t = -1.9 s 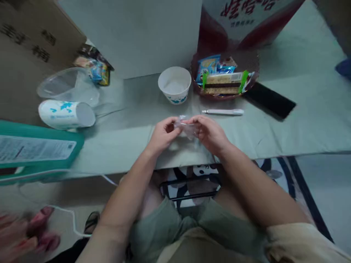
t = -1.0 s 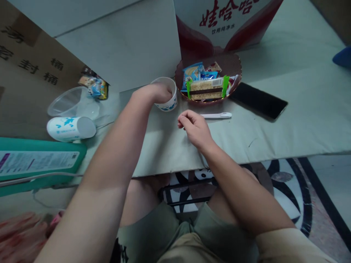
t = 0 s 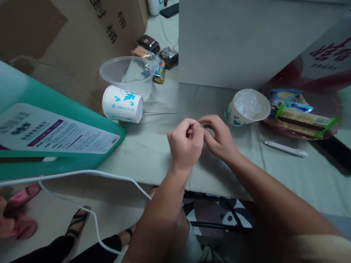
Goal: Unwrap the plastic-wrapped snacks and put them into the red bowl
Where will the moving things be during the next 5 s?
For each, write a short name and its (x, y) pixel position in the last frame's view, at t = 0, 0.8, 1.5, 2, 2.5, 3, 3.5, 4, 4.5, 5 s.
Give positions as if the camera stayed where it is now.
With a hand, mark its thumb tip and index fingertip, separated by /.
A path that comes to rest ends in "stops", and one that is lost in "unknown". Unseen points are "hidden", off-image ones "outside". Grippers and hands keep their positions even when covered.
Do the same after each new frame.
blue and yellow snack packets: (158, 69) (151, 80) (166, 115) (212, 159) (219, 158) (276, 155) (248, 144) (266, 154) (256, 142) (255, 139)
red and dark brown snack packets: (168, 56) (167, 56) (171, 88) (218, 121) stops
white utility knife: (285, 148) (285, 148) (285, 148) (285, 148) (285, 148) (285, 148) (282, 147) (294, 167) (285, 158) (282, 161)
clear plastic wrap sheet: hidden hidden hidden (212, 159) (219, 158) (282, 158) (254, 147) (272, 156) (262, 146) (260, 143)
left hand: (197, 125)/(199, 134) (178, 118)/(179, 124) (162, 115)/(153, 104) (196, 123)/(197, 119) (220, 160)/(214, 143) (269, 149)/(253, 133) (234, 129)/(240, 132) (257, 139)/(251, 146) (252, 153)/(240, 131) (248, 147)/(235, 126)
right hand: (202, 128)/(196, 124) (150, 58)/(157, 69) (161, 116)/(168, 113) (240, 154)/(235, 144) (261, 165)/(254, 159) (287, 149)/(284, 137) (278, 149)/(275, 144) (279, 166)/(268, 159) (275, 157)/(265, 153) (266, 158)/(260, 155)

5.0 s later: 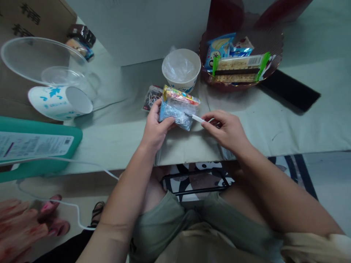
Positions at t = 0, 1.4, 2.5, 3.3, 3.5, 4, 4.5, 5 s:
blue and yellow snack packets: (179, 107) (187, 121) (182, 129) (182, 129) (180, 132) (179, 128) (182, 136) (208, 121)
white utility knife: (204, 122) (242, 114) stops
clear plastic wrap sheet: (179, 110) (186, 121) (176, 127) (177, 153) (175, 152) (174, 143) (172, 142) (176, 139)
left hand: (177, 117)/(168, 99) (173, 117)/(168, 119) (143, 118)/(146, 110) (165, 142)/(159, 129) (165, 132)/(166, 120) (155, 104)/(160, 115) (145, 101)/(154, 115) (148, 101)/(154, 116)
right hand: (201, 123)/(199, 122) (200, 126)/(190, 114) (216, 124)/(210, 110) (202, 135)/(197, 129) (185, 143)/(178, 126) (185, 140)/(173, 113) (189, 141)/(178, 128) (199, 136)/(200, 116)

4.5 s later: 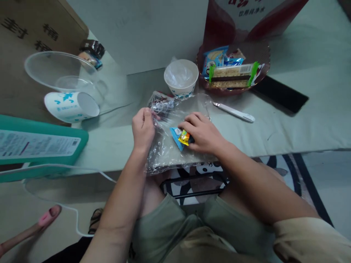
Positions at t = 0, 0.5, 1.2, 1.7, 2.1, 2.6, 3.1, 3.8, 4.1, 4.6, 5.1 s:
blue and yellow snack packets: (182, 137) (206, 122) (224, 56) stops
clear plastic wrap sheet: (173, 141) (177, 137) (182, 138) (172, 143) (184, 128) (185, 129) (178, 127) (185, 143) (180, 145) (183, 164) (192, 123)
left hand: (149, 104)/(156, 117) (151, 104)/(156, 118) (163, 110)/(167, 120) (128, 116)/(137, 132) (159, 130)/(159, 113) (135, 102)/(146, 113) (148, 128)/(134, 109) (131, 110)/(133, 120) (155, 111)/(152, 121) (165, 131)/(167, 127) (189, 130)/(187, 128)
right hand: (189, 141)/(179, 129) (198, 134)/(198, 117) (201, 123)/(209, 101) (182, 133)/(183, 123) (210, 104)/(216, 109) (218, 102)/(222, 104) (213, 132)/(225, 98) (228, 116)/(229, 112) (229, 115)/(234, 104) (190, 164)/(199, 158) (198, 125)/(205, 125)

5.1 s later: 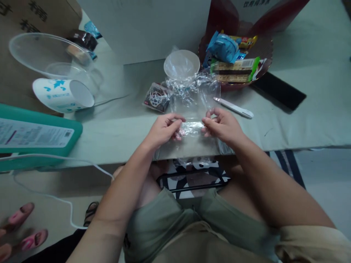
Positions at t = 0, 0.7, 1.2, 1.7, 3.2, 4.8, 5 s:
clear plastic wrap sheet: (192, 117) (193, 128) (179, 132) (186, 135) (201, 119) (182, 67) (182, 67)
left hand: (188, 124)/(186, 121) (176, 116)/(180, 118) (179, 115)/(167, 105) (178, 122)/(172, 98) (203, 115)/(202, 110) (164, 54)/(171, 50) (165, 105)/(163, 90)
right hand: (198, 119)/(204, 120) (204, 125)/(198, 123) (200, 144)/(189, 146) (195, 130)/(196, 125) (207, 115)/(204, 117) (202, 89)/(201, 90) (198, 92)/(197, 92)

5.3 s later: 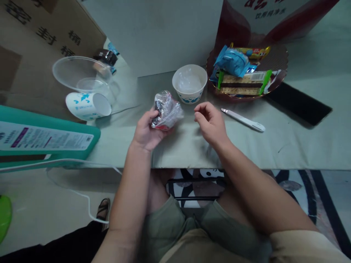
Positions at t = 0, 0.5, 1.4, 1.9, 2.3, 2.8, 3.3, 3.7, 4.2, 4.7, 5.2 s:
red and dark brown snack packets: (166, 113) (187, 124) (191, 121) (188, 121) (189, 129) (190, 129) (191, 130) (192, 133) (190, 137) (186, 138) (182, 145)
white utility knife: (243, 121) (243, 121) (205, 127) (232, 123) (233, 125) stops
clear plastic wrap sheet: (169, 113) (188, 122) (191, 121) (187, 120) (189, 129) (188, 128) (191, 129) (189, 134) (188, 140) (184, 147) (180, 140)
left hand: (162, 112)/(172, 107) (184, 127)/(178, 110) (190, 129)/(186, 110) (192, 129)/(183, 111) (172, 121)/(170, 121) (155, 123)/(153, 119) (178, 126)/(178, 126) (175, 144)/(173, 149) (175, 143)/(175, 132) (178, 145)/(179, 128) (167, 119)/(166, 124)
right hand: (194, 114)/(194, 113) (205, 122)/(208, 116) (208, 128)/(211, 141) (233, 126)/(235, 125) (211, 134)/(202, 115) (229, 128)/(222, 129) (204, 134)/(202, 134) (224, 153)/(207, 147) (213, 142)/(209, 123) (193, 138)/(188, 135) (184, 148)/(181, 128)

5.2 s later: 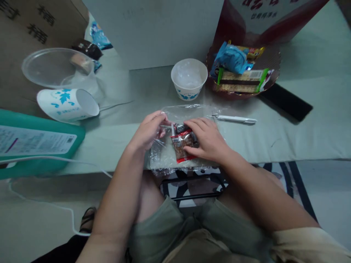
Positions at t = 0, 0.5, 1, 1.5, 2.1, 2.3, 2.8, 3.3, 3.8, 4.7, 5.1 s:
red and dark brown snack packets: (184, 142) (187, 145) (196, 138) (264, 46) (261, 57) stops
clear plastic wrap sheet: (181, 137) (184, 133) (182, 134) (193, 134) (187, 141) (187, 146) (188, 138) (185, 135) (194, 140) (194, 127) (190, 125)
left hand: (167, 116)/(166, 121) (165, 110)/(167, 115) (164, 108)/(167, 116) (168, 106)/(171, 114) (167, 119)/(168, 124) (158, 124)/(164, 131) (142, 101)/(144, 103) (149, 100)/(146, 103) (165, 117)/(163, 119) (156, 109)/(151, 108) (153, 113)/(153, 110)
right hand: (185, 145)/(181, 125) (188, 145)/(185, 133) (199, 147)/(204, 144) (267, 55)/(270, 33) (205, 125)/(225, 96) (206, 121)/(210, 119) (232, 104)/(237, 105) (216, 120)/(221, 123) (219, 114)/(226, 115) (231, 112)/(237, 110) (218, 124)/(226, 104)

